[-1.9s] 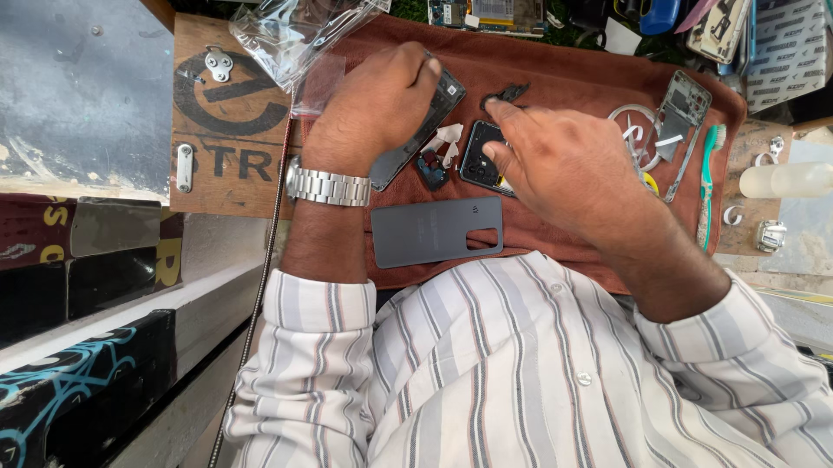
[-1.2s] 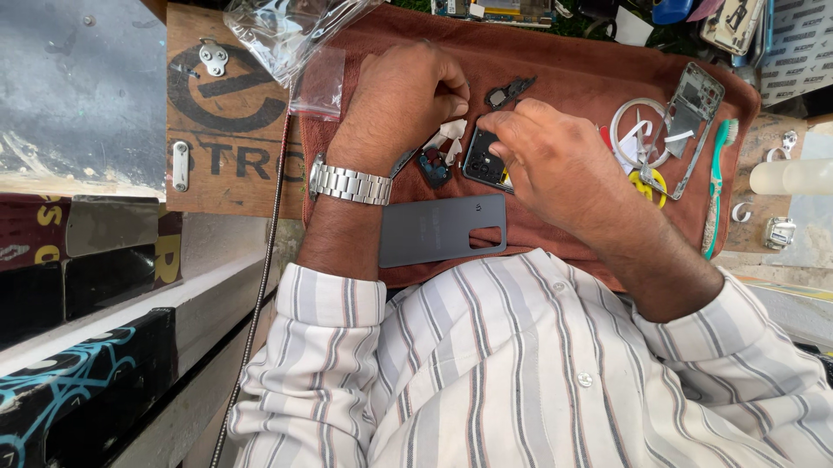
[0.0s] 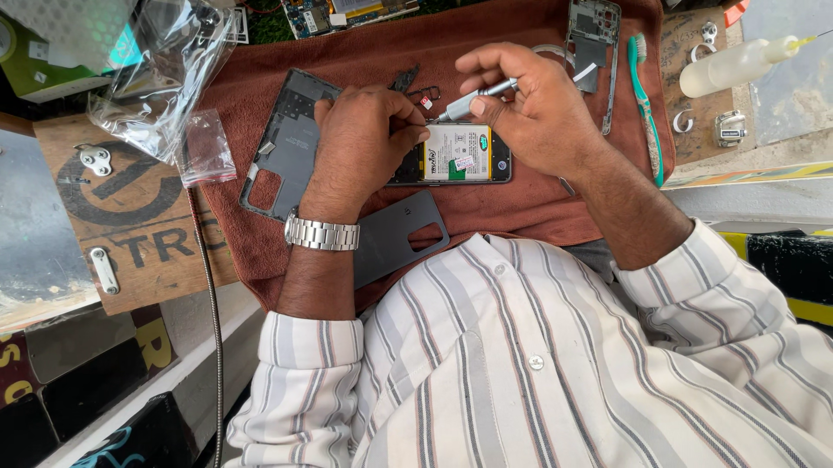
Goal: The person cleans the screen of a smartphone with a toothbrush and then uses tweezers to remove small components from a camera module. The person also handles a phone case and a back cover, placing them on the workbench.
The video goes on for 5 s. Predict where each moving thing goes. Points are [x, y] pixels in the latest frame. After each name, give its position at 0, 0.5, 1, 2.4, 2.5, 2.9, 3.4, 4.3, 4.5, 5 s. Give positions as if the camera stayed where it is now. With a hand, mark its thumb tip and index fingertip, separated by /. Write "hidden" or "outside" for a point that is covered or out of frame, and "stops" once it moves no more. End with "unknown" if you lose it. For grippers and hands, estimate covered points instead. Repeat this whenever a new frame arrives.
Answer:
dark grey back panel with sticker: [289, 143] [289, 143] [322, 158] [273, 150] stops
silver precision screwdriver: [476, 99] [460, 81] [535, 116] [533, 140] [529, 140] [530, 140] [534, 135] [532, 147] stops
left hand: [423, 136]/[416, 128] [416, 100]/[403, 95] [335, 101]/[323, 91] [252, 101]/[240, 103] [264, 118]/[242, 122] [283, 156]/[243, 143] [264, 148]/[246, 143] [384, 199]/[366, 126] [387, 212]/[370, 126] [391, 214]/[371, 122]
right hand: [476, 102]/[463, 66] [459, 85]/[457, 60] [531, 114]/[531, 92] [551, 118]/[550, 110] [549, 136]/[530, 100] [531, 133]/[530, 113] [551, 134]/[539, 100] [539, 138]/[537, 117] [537, 144]/[528, 123] [534, 146]/[529, 120]

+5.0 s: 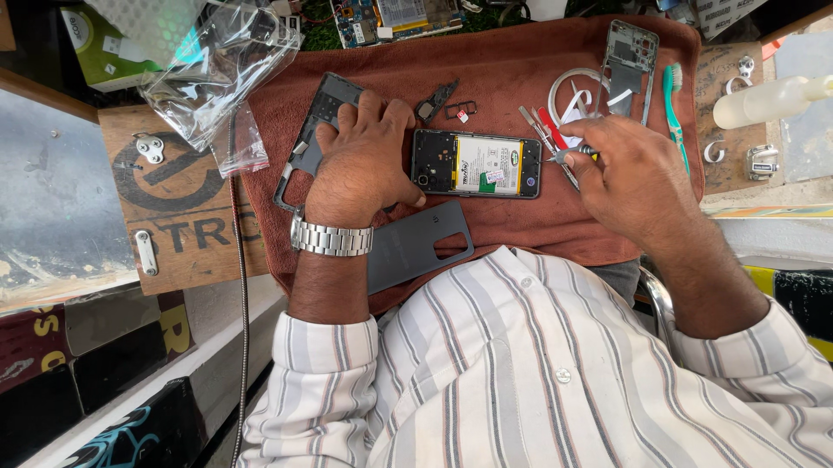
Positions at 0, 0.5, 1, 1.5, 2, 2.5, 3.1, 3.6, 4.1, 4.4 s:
smartphone with exposed battery: [476, 164] [476, 165] [475, 174] [485, 136] [515, 127] [515, 151] [553, 141] [538, 146] [530, 144] [529, 145]
green and white toothbrush: [674, 120] [674, 120] [674, 120] [674, 120] [674, 120] [715, 110] [774, 90] [683, 99] [734, 113] [716, 114]
silver precision screwdriver: [569, 155] [615, 123] [614, 126] [614, 130] stops
left hand: [420, 215]/[407, 123] [418, 212]/[418, 123] [419, 189]/[420, 148] [421, 92]/[420, 73] [535, 107]/[540, 69] [539, 112]/[522, 95] [565, 153]/[573, 110] [562, 129]/[554, 97] [552, 132]/[543, 105] [553, 135]/[543, 109]
right hand: [570, 156]/[566, 129] [599, 124]/[615, 108] [510, 202]/[517, 137] [523, 151]/[518, 132] [630, 125]/[622, 118] [687, 118]/[706, 104] [595, 141]/[595, 88] [629, 121]/[649, 95] [619, 157]/[595, 110] [594, 172]/[575, 122]

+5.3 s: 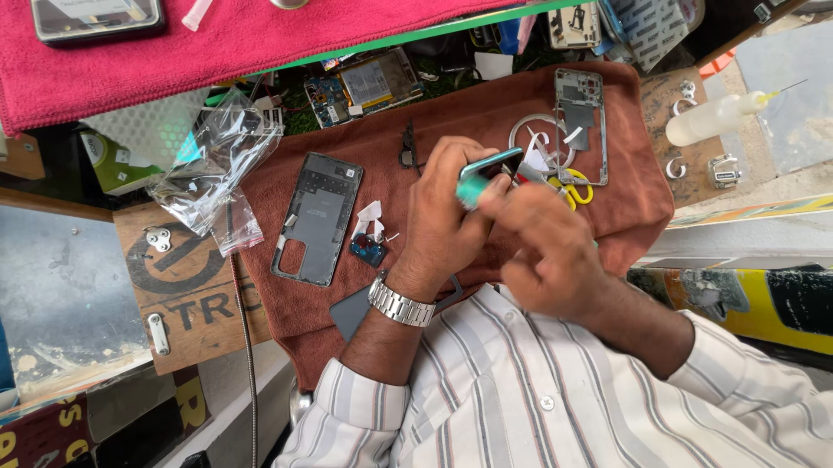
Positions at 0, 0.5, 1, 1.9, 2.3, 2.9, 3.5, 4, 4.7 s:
smartphone with exposed battery: [492, 179] [467, 187] [412, 182] [452, 182] [471, 172] [470, 172] [477, 166] [473, 166] [433, 153]
green and white toothbrush: [527, 216] [569, 170] [631, 112] [650, 147] stops
left hand: [508, 178]/[490, 157] [480, 160]/[462, 146] [331, 134]/[364, 130] [391, 134]/[408, 146] [408, 139]/[441, 113] [416, 162]/[500, 118] [435, 165]/[501, 114] [428, 162]/[498, 118] [380, 148]/[451, 103]
right hand: [529, 250]/[489, 200] [563, 192]/[561, 138] [602, 139]/[634, 95] [483, 223]/[482, 164] [523, 200]/[486, 159] [567, 169]/[489, 162] [478, 218]/[477, 182] [515, 197]/[488, 183] [521, 182]/[488, 170]

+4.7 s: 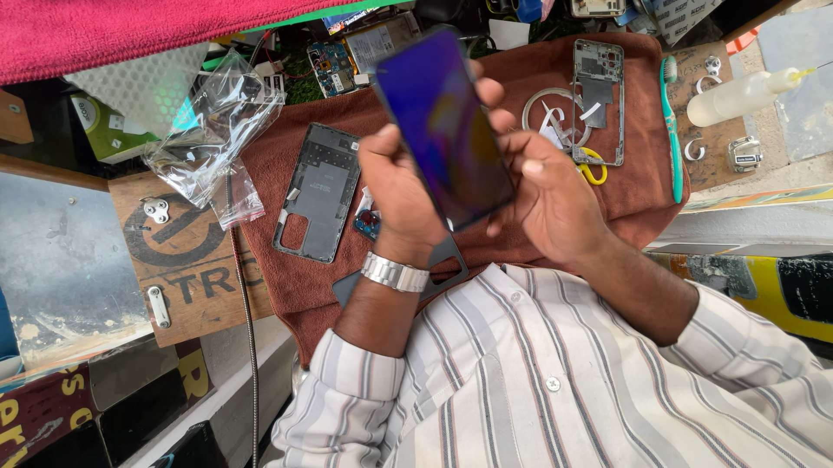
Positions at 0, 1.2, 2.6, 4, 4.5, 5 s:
smartphone with exposed battery: [442, 130] [423, 135] [438, 146] [483, 171] [480, 169] [476, 177]
small black SIM tray: hidden [470, 130] [479, 118] [546, 105] [521, 131] [495, 160]
left hand: [387, 123]/[464, 75] [385, 126]/[445, 92] [405, 126]/[457, 132] [469, 181]/[460, 203] [465, 176]/[456, 207] [469, 183]/[456, 206]
right hand: [533, 164]/[499, 150] [479, 133]/[468, 121] [493, 126]/[494, 120] [541, 123]/[546, 109] [526, 136]/[530, 130] [514, 165]/[502, 161]

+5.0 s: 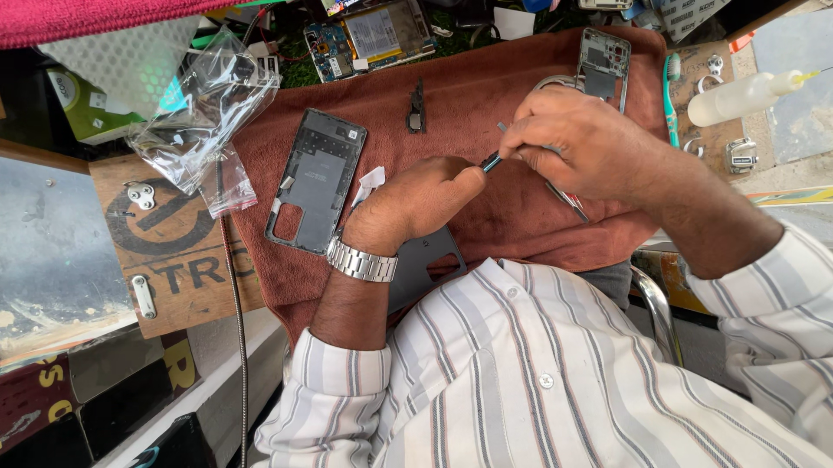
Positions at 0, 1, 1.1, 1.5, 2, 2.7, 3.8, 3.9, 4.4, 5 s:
smartphone with exposed battery: [482, 169] [473, 159] [472, 157] [410, 139] [408, 132] [457, 147] [477, 154] [481, 149] [488, 136] [483, 148]
blue gradient back cover with grey inside: [423, 266] [423, 266] [423, 266] [423, 266] [414, 266] [636, 182] [507, 140] [508, 138] [482, 142] [484, 147]
left hand: [475, 175]/[459, 198] [461, 162]/[457, 190] [458, 163]/[456, 195] [355, 127]/[443, 112] [327, 122]/[453, 81] [471, 116]/[461, 98] [438, 99]/[522, 96] [440, 100]/[528, 89] [430, 103]/[504, 81] [428, 132]/[508, 78]
right hand: [521, 158]/[510, 153] [499, 142]/[478, 127] [492, 140]/[478, 129] [449, 217]/[437, 191] [435, 269]/[417, 245] [636, 161]/[625, 150] [518, 156]/[541, 111] [495, 184]/[538, 106] [469, 206]/[512, 118] [464, 224]/[497, 133]

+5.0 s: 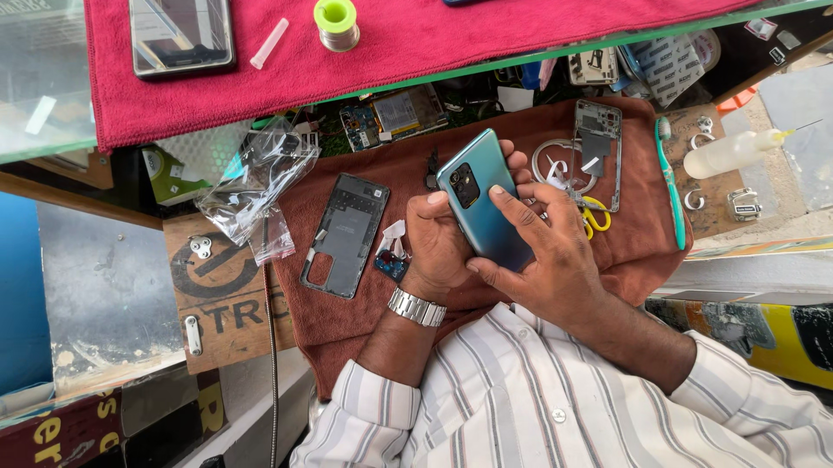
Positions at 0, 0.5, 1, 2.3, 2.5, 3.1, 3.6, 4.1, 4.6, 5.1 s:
smartphone with exposed battery: [485, 204] [486, 205] [435, 203] [454, 196] [450, 197] [450, 197] [461, 193] [500, 208] [443, 210] [475, 237]
blue gradient back cover with grey inside: [488, 202] [489, 203] [437, 201] [453, 195] [449, 197] [447, 197] [461, 192] [534, 168] [543, 175] [536, 189]
left hand: [437, 193]/[504, 146] [459, 205]/[497, 136] [396, 172]/[424, 143] [417, 169]/[452, 156] [432, 171]/[445, 160] [460, 186]/[452, 164] [425, 170]/[451, 113] [515, 198]/[500, 138] [445, 167]/[432, 159] [430, 202]/[416, 198]
right hand: [472, 270]/[496, 192] [471, 276]/[497, 196] [484, 284]/[481, 232] [516, 267]/[524, 239] [529, 264]/[523, 242] [540, 254]/[534, 242] [504, 245]/[488, 226] [485, 280]/[473, 222] [542, 234]/[574, 196] [546, 236]/[570, 196]

